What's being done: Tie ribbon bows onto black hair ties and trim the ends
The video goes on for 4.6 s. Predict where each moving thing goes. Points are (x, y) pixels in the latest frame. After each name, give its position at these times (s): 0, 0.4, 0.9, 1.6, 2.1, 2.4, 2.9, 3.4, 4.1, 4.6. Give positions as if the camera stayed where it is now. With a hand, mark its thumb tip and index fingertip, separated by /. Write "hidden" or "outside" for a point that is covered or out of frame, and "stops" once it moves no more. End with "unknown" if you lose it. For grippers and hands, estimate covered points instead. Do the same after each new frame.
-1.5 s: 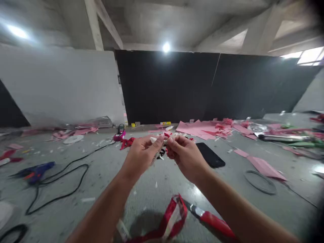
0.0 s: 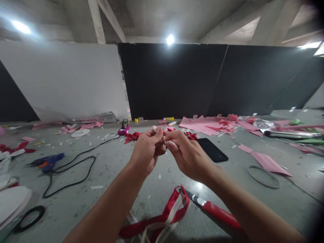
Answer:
white printed ribbon with bow: (163, 136) (184, 168) (195, 170) (185, 180) (183, 181) (183, 181) (185, 183) (182, 185) (190, 182) (195, 186)
left hand: (165, 127)/(163, 137) (185, 164)/(184, 174) (196, 169)/(192, 173) (185, 179)/(187, 181) (188, 180)/(188, 187) (186, 179)/(186, 184) (181, 175)/(184, 185) (176, 171)/(177, 182) (187, 189)/(187, 174) (193, 190)/(186, 167)
right hand: (169, 146)/(164, 140) (186, 165)/(178, 149) (201, 163)/(199, 166) (189, 177)/(186, 181) (189, 179)/(189, 185) (191, 176)/(190, 185) (189, 182)/(184, 181) (189, 188)/(187, 192) (190, 182)/(190, 186) (189, 190)/(192, 189)

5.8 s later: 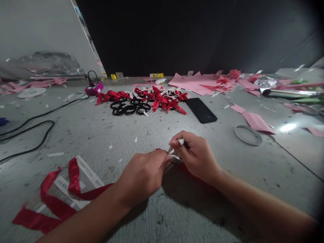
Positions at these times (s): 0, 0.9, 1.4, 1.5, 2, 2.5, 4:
white printed ribbon with bow: (174, 153) (159, 143) (161, 143) (160, 144) (160, 142) (159, 143) (157, 144)
left hand: (168, 160)/(165, 170) (162, 147)/(160, 158) (162, 147)/(164, 155) (162, 147)/(166, 153) (163, 147)/(163, 160) (161, 144)/(161, 146) (165, 149)/(167, 142)
right hand: (171, 142)/(171, 147) (165, 146)/(166, 149) (167, 144)/(169, 149) (167, 144)/(169, 148) (165, 146)/(165, 150) stops

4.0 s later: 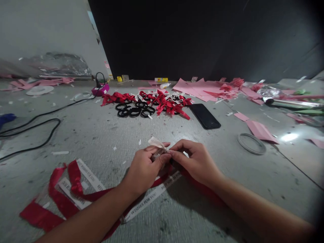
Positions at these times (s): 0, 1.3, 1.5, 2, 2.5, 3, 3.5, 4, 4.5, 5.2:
white printed ribbon with bow: (162, 148) (171, 146) (170, 145) (171, 147) (171, 147) (171, 147) (171, 148) (173, 146) (173, 147) (173, 151)
left hand: (170, 154)/(171, 147) (171, 157)/(170, 171) (171, 157)/(168, 169) (167, 156)/(164, 168) (167, 156)/(164, 168) (164, 156)/(163, 167) (167, 158)/(165, 169) (168, 157)/(161, 171) (164, 159)/(173, 151) (166, 161)/(174, 145)
right hand: (169, 152)/(169, 155) (172, 152)/(173, 159) (170, 155)/(172, 160) (169, 154)/(171, 156) (169, 152)/(173, 157) (168, 156)/(172, 161) (169, 154)/(174, 162) (172, 150)/(175, 157) (172, 152)/(174, 157) (170, 158)/(172, 163)

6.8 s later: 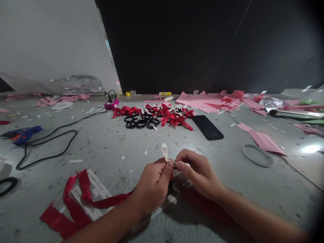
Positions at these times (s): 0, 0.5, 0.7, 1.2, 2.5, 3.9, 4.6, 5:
white printed ribbon with bow: (168, 158) (164, 155) (163, 154) (169, 156) (180, 161) (170, 158) (169, 160) (166, 164)
left hand: (172, 162)/(173, 179) (170, 158)/(169, 164) (170, 157)/(168, 162) (174, 160)/(167, 167) (175, 170)/(178, 168) (172, 161)/(178, 165) (174, 162)/(174, 164) (170, 158)/(167, 168)
right hand: (177, 163)/(176, 168) (177, 160)/(176, 165) (175, 163)/(175, 169) (170, 169)/(170, 172) (179, 162)/(181, 176) (175, 161)/(175, 166) (174, 162)/(173, 166) (173, 165)/(175, 173)

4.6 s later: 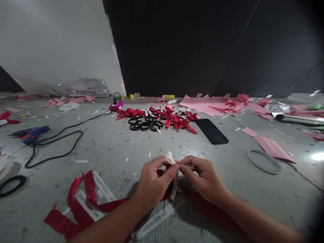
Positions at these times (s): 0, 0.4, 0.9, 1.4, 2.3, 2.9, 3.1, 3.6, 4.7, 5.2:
white printed ribbon with bow: (174, 164) (171, 167) (173, 164) (173, 163) (184, 170) (183, 163) (184, 165) (184, 163) stops
left hand: (179, 166)/(179, 168) (175, 162)/(172, 171) (179, 164)/(180, 168) (179, 168)/(182, 157) (174, 185)/(180, 153) (170, 175)/(178, 154) (172, 176)/(178, 153) (172, 177)/(182, 157) (175, 175)/(181, 160) (179, 175)/(177, 179)
right hand: (179, 166)/(177, 170) (178, 169)/(180, 177) (178, 170)/(179, 176) (179, 170)/(181, 177) (181, 172)/(178, 180) (176, 171)/(177, 176) (177, 171)/(177, 176) (178, 171)/(178, 175) (177, 171)/(178, 175) (179, 167)/(181, 174)

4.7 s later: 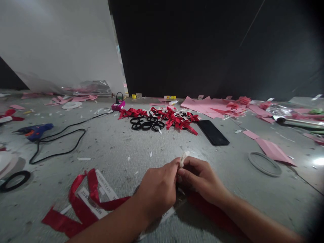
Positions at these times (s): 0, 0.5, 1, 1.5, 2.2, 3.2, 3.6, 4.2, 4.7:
white printed ribbon with bow: (183, 161) (185, 161) (186, 163) (189, 162) (178, 160) (181, 160) (180, 161) (180, 162) (187, 163)
left hand: (176, 175)/(182, 160) (180, 174)/(178, 179) (188, 172)/(189, 174) (190, 172)/(193, 175) (179, 165)/(178, 169) (178, 166)/(179, 170) (177, 166)/(177, 174) (179, 165)/(180, 172) (178, 165)/(175, 178)
right hand: (178, 170)/(179, 174) (181, 166)/(182, 174) (184, 165)/(184, 171) (188, 163)/(188, 171) (180, 166)/(182, 172) (181, 165)/(183, 171) (178, 167)/(180, 171) (180, 167)/(180, 172) (183, 163)/(184, 170)

